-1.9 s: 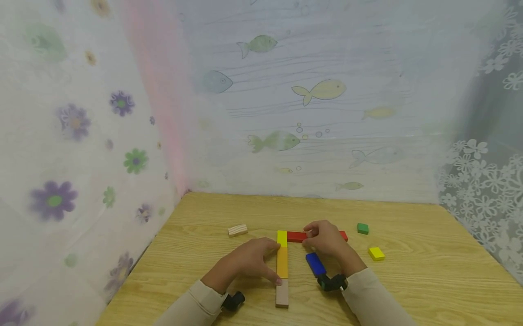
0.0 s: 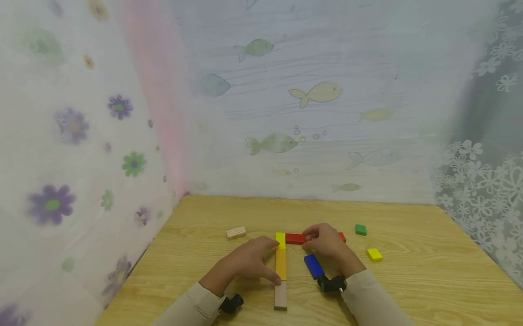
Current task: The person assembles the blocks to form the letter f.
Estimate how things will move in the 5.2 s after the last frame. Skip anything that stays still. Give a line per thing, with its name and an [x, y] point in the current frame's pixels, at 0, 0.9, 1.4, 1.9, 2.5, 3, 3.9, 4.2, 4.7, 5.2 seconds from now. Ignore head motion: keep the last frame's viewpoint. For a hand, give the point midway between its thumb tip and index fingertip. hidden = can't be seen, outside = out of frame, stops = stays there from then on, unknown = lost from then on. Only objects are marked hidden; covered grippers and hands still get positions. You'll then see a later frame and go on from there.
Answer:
pale striped wooden block: [236, 233] [236, 233] [236, 233] [236, 233] [236, 232] [237, 232] [237, 231] [240, 229] [244, 226] [253, 227]
left hand: [278, 261] [248, 237] [235, 232] [228, 232] [228, 233] [230, 234] [230, 234] [233, 231] [238, 228] [246, 230]

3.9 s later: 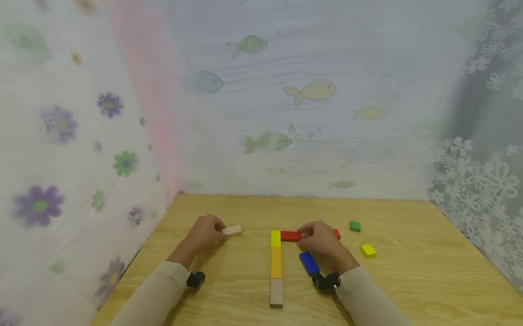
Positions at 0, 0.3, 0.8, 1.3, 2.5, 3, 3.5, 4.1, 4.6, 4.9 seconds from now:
pale striped wooden block: [232, 230] [235, 227] [240, 225] [248, 226] [259, 233] stops
left hand: [225, 233] [228, 230] [233, 227] [241, 228] [252, 235] stops

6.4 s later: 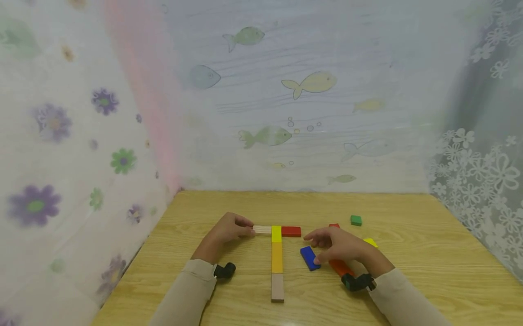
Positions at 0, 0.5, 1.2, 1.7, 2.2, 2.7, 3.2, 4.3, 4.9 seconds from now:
blue rectangular block: [310, 258] [310, 258] [309, 258] [308, 253] [306, 244] [300, 233] [292, 226] [282, 215] [278, 216]
right hand: [307, 250] [310, 255] [310, 256] [309, 253] [306, 244] [300, 234] [292, 227] [281, 215] [277, 216]

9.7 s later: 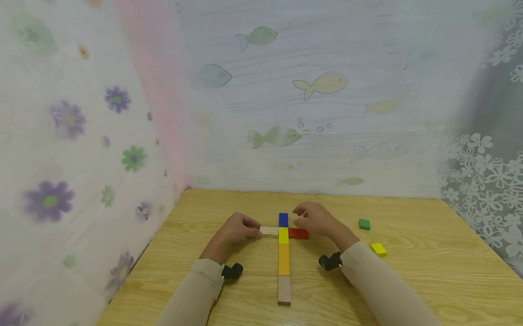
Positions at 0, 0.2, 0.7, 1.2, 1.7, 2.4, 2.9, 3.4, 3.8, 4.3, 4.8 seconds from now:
red-orange rectangular block: hidden [348, 271] [348, 271] [348, 271] [348, 271] [348, 271] [349, 272] [348, 271] [346, 271] [342, 256] [328, 242]
right hand: [291, 217] [296, 218] [306, 226] [319, 235] [334, 250] [344, 265] [346, 269] [346, 267] [344, 267] [340, 255] [326, 241]

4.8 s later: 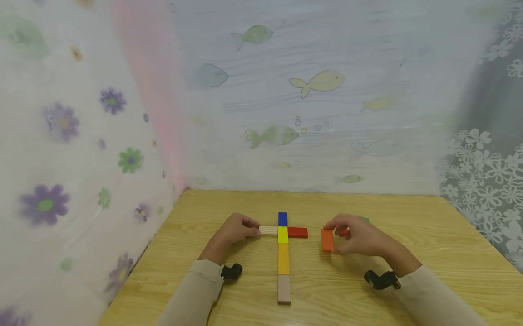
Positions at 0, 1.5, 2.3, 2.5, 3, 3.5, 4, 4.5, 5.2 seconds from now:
red-orange rectangular block: [327, 240] [297, 215] [288, 209] [288, 207] [286, 205] stops
right hand: [326, 240] [294, 216] [285, 211] [285, 210] stops

